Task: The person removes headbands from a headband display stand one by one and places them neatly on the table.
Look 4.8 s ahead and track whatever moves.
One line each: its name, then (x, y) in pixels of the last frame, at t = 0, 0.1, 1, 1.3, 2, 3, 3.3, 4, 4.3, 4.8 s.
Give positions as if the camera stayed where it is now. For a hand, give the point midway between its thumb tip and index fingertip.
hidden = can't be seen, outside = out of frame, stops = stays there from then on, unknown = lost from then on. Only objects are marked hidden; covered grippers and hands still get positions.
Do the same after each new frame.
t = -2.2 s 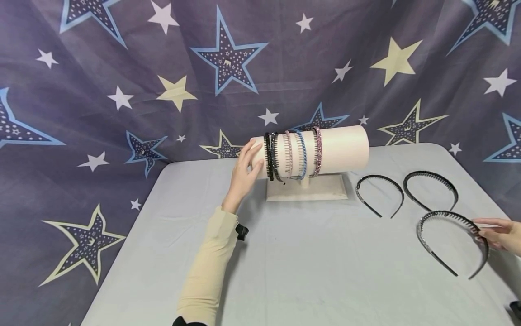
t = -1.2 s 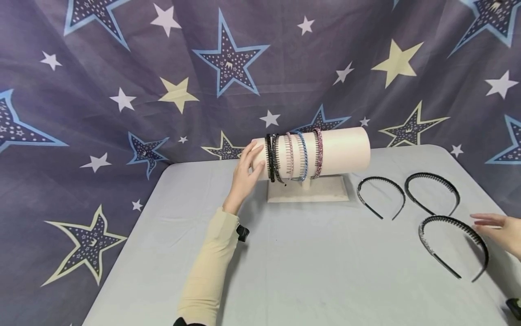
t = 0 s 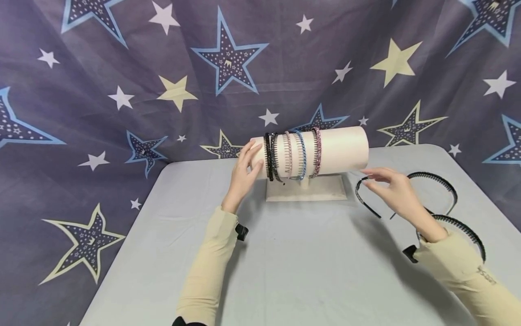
dark headband with purple beads: (317, 151) (317, 151) (317, 151) (317, 151) (318, 151) (320, 151) (328, 151) (346, 150) (354, 148) (365, 147)
right hand: (357, 176) (352, 175) (322, 165) (316, 164) (310, 160) (313, 160) (320, 159) (339, 157) (346, 157) (359, 157)

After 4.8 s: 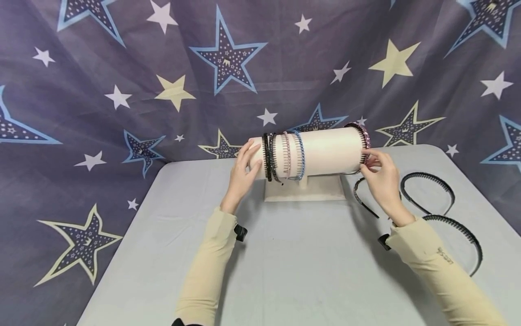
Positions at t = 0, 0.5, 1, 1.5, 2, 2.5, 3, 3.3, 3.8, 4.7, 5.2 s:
dark headband with purple beads: (363, 148) (372, 146) (377, 150) (383, 157) (386, 170) (384, 186) (387, 208) (390, 222) (390, 233) (388, 240) (388, 243)
right hand: (358, 157) (368, 155) (382, 154) (399, 156) (406, 163) (408, 176) (405, 193) (406, 203) (406, 213) (401, 221) (402, 224)

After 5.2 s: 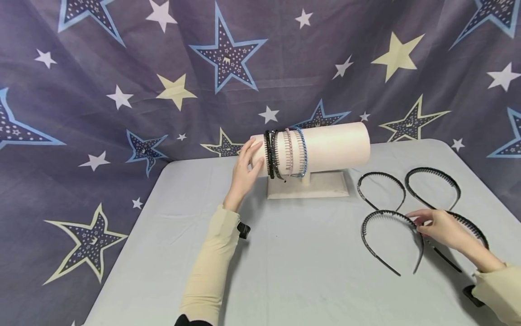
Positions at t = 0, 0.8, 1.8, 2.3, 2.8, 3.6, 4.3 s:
right hand: (406, 221) (405, 224) (381, 180) (370, 155) (360, 139) (353, 138) (353, 137)

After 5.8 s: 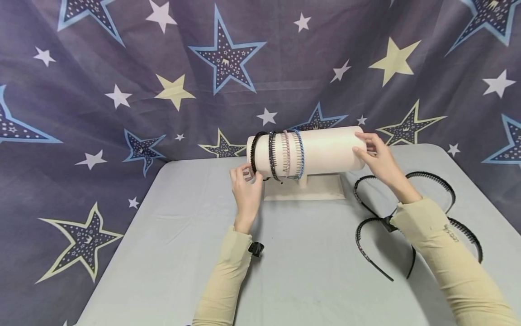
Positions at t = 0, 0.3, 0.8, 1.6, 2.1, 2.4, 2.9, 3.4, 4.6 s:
black toothed headband: (255, 155) (251, 155) (243, 156) (227, 168) (228, 186) (233, 196) (256, 213) (279, 219) (323, 232)
left hand: (249, 169) (245, 168) (234, 167) (203, 174) (200, 183) (207, 189) (232, 199) (255, 203) (297, 211)

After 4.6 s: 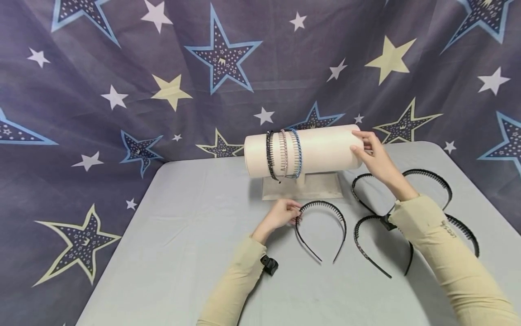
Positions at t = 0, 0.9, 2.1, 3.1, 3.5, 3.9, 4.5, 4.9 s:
black studded toothed headband: (270, 156) (270, 156) (270, 156) (270, 156) (270, 155) (269, 155) (260, 156) (254, 156)
left hand: (295, 210) (303, 214) (283, 183) (265, 160) (265, 159) (263, 160) (256, 163) (250, 165)

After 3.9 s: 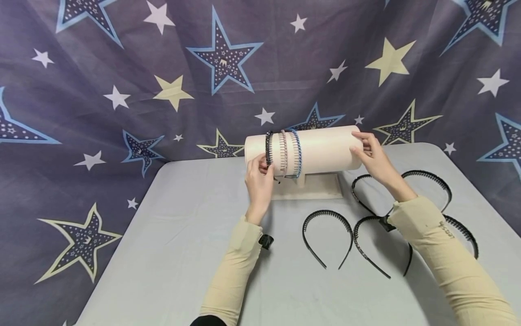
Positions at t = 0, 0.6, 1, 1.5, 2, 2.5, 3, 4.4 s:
black studded toothed headband: (269, 156) (261, 157) (254, 156) (248, 156) (241, 157) (234, 164) (231, 175) (255, 217)
left hand: (263, 160) (256, 163) (250, 165) (244, 167) (234, 168) (221, 171) (209, 177) (229, 207)

